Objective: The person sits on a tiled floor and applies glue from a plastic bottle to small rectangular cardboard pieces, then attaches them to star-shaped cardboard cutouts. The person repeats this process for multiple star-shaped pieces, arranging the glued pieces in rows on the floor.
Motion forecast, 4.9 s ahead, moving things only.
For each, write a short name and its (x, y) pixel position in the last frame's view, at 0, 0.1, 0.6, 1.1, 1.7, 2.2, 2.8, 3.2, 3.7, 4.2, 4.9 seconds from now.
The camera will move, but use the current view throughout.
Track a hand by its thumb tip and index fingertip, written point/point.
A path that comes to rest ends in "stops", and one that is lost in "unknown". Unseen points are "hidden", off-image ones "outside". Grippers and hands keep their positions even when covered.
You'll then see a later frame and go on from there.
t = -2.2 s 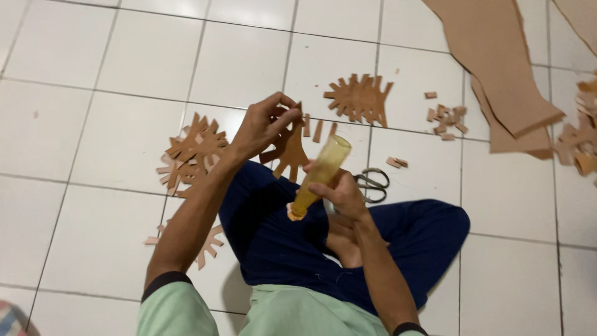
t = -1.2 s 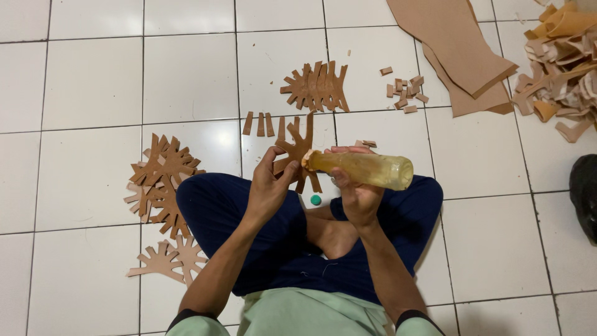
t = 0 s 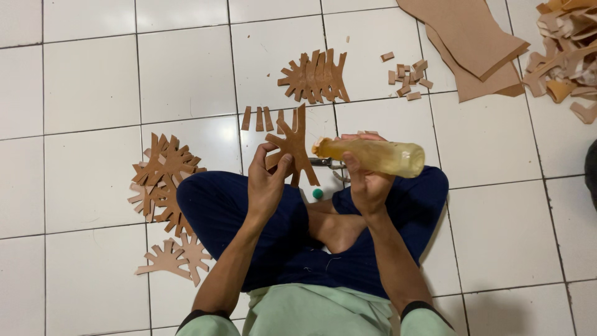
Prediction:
plastic glue bottle: (370, 155) (362, 159) (397, 145) (396, 144) (399, 139) (353, 136) (316, 149) (367, 149) (357, 150) (354, 150) (359, 143)
brown star-shaped cardboard cutout: (293, 147) (295, 146) (288, 75) stops
brown star-shaped cardboard cutout: hidden hidden hidden hidden (162, 161) (171, 136) (293, 130) (287, 140) (293, 147) (291, 144) (286, 144)
left hand: (289, 155)/(285, 147) (291, 156)/(287, 149) (281, 78)/(266, 70) (287, 66)/(277, 72) (159, 168)/(150, 167) (155, 119)/(156, 117) (282, 143)/(290, 136) (278, 148)/(287, 155) (286, 160)/(293, 157) (283, 156)/(292, 159) (278, 156)/(287, 162)
right hand: (340, 153)/(355, 137) (339, 159)/(349, 144) (404, 137)/(391, 134) (407, 135)/(392, 133) (413, 132)/(396, 127) (356, 137)/(341, 134) (323, 145)/(309, 141) (351, 151)/(361, 130) (334, 150)/(348, 131) (330, 151)/(344, 135) (340, 142)/(345, 131)

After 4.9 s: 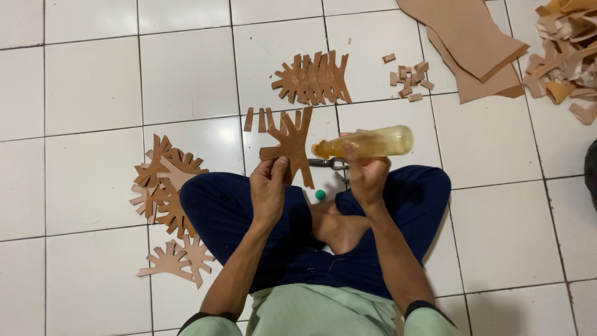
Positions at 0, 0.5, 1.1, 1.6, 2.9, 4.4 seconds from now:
plastic glue bottle: (364, 144) (374, 146) (390, 147) (394, 143) (319, 146) (349, 158)
brown star-shaped cardboard cutout: (291, 146) (278, 93) (280, 80) stops
brown star-shaped cardboard cutout: hidden hidden hidden (156, 188) (289, 154) (291, 152)
left hand: (283, 157)/(292, 163) (270, 101)/(274, 99) (270, 73)/(252, 82) (142, 159)/(133, 155) (287, 184)/(286, 171) (292, 165)/(297, 166)
right hand: (346, 143)/(350, 133) (369, 145)/(370, 139) (398, 141)/(388, 138) (403, 134)/(389, 131) (335, 134)/(310, 139) (328, 157)/(343, 140)

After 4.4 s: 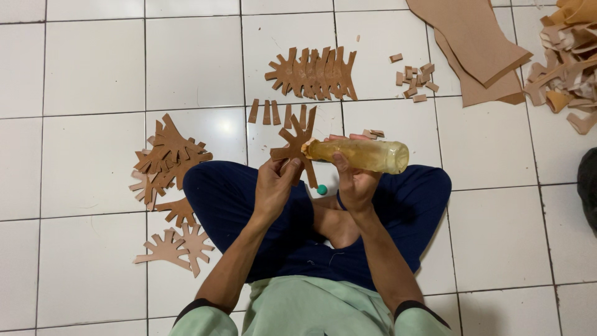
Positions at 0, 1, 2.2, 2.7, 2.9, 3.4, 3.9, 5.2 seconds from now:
plastic glue bottle: (357, 154) (351, 151) (391, 147) (393, 145) (390, 142) (390, 141) (361, 145) (365, 147)
brown star-shaped cardboard cutout: (298, 146) (297, 143) (276, 69) stops
brown star-shaped cardboard cutout: (171, 140) (171, 140) (171, 140) (170, 141) (169, 142) (185, 106) (278, 129) (289, 139)
left hand: (298, 159)/(302, 160) (296, 157)/(302, 158) (271, 64)/(263, 64) (185, 110)/(178, 112) (175, 140)/(159, 141) (189, 121)/(184, 117) (269, 143)/(268, 131) (281, 154)/(277, 140)
right hand: (336, 153)/(351, 136) (330, 150)/(344, 134) (401, 139)/(385, 137) (400, 138)/(386, 137) (395, 134)/(382, 132) (395, 135)/(383, 128) (339, 143)/(353, 124) (343, 145)/(355, 128)

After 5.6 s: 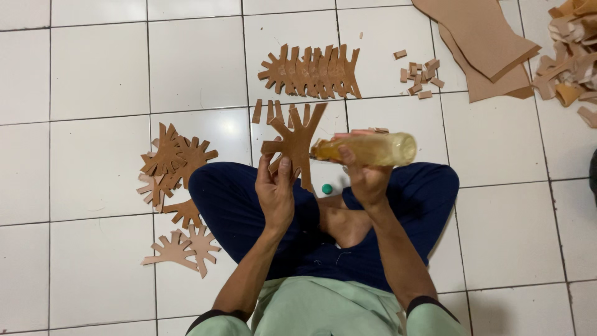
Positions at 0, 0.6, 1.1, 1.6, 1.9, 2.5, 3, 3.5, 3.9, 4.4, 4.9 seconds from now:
plastic glue bottle: (365, 149) (369, 147) (399, 149) (390, 150) (394, 150) (392, 144) (392, 146) (391, 146) (389, 145) (396, 141) (410, 139)
brown star-shaped cardboard cutout: (296, 144) (298, 144) (257, 66) (270, 69) stops
brown star-shaped cardboard cutout: (195, 159) (195, 159) (195, 159) (195, 159) (195, 159) (195, 159) (199, 149) (200, 147) (194, 107) (279, 118) (299, 129)
left hand: (286, 160)/(283, 146) (287, 160)/(282, 146) (251, 74)/(250, 71) (261, 67)/(253, 73) (202, 95)/(198, 97) (210, 160)/(200, 150) (216, 149)/(205, 135) (212, 148)/(210, 133) (199, 110)/(193, 109) (273, 123)/(272, 115) (292, 139)/(290, 124)
right hand: (344, 148)/(356, 131) (350, 146)/(361, 131) (406, 142)/(391, 139) (398, 143)/(384, 142) (401, 142)/(385, 142) (398, 135)/(383, 135) (397, 136)/(383, 135) (396, 136)/(382, 136) (396, 134)/(381, 134) (407, 134)/(388, 128) (402, 143)/(404, 119)

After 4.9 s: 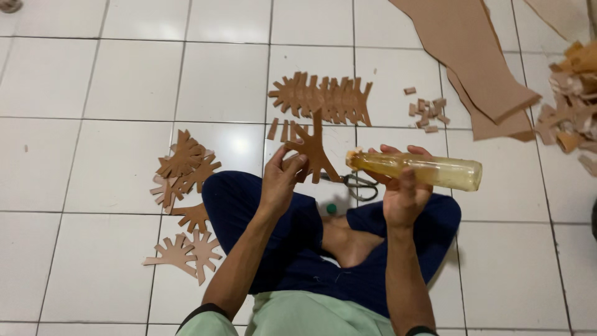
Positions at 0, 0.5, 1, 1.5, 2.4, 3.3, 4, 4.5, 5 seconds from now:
plastic glue bottle: (415, 168) (381, 175) (383, 175) (378, 176) (399, 179) (404, 177) (362, 178) (329, 182) (378, 175)
brown star-shaped cardboard cutout: (312, 149) (319, 161) (320, 164) (316, 162) (278, 93) stops
brown star-shaped cardboard cutout: (194, 216) (194, 216) (194, 216) (194, 216) (194, 216) (198, 218) (224, 163) (302, 162) (301, 162)
left hand: (304, 158)/(303, 144) (313, 171)/(314, 153) (314, 174)/(314, 157) (309, 172)/(308, 156) (268, 88)/(258, 83) (200, 218)/(191, 208) (229, 167)/(229, 163) (283, 175)/(293, 162) (292, 172)/(299, 170)
right hand: (408, 171)/(410, 150) (362, 171)/(374, 155) (364, 174)/(376, 157) (359, 173)/(371, 158) (410, 172)/(394, 171) (415, 169)/(398, 170) (376, 169)/(349, 168) (332, 177)/(318, 177) (366, 173)/(369, 156)

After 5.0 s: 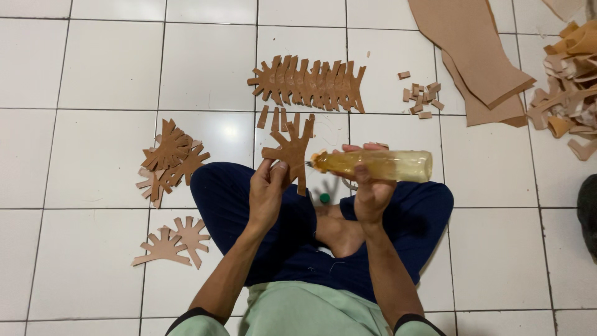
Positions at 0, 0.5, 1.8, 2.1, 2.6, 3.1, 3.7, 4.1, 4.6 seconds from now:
plastic glue bottle: (373, 165) (356, 168) (368, 174) (370, 173) (371, 166) (369, 167) (342, 170) (365, 168) (376, 166)
brown star-shaped cardboard cutout: (292, 152) (296, 155) (257, 75) (258, 81) stops
brown star-shaped cardboard cutout: (169, 146) (169, 146) (169, 146) (169, 146) (165, 144) (171, 134) (311, 149) (300, 138) (309, 145)
left hand: (284, 163)/(291, 160) (289, 168)/(294, 166) (251, 76)/(246, 75) (247, 77)/(229, 81) (167, 151)/(151, 147) (162, 137)/(154, 140) (294, 129)/(300, 117) (295, 146)/(289, 137) (301, 155)/(299, 140)
right hand: (360, 164)/(364, 145) (337, 165)/(347, 147) (371, 168)/(363, 166) (374, 169)/(365, 165) (374, 159)/(363, 159) (374, 161)/(362, 159) (335, 170)/(332, 162) (369, 165)/(356, 157) (354, 162)/(369, 144)

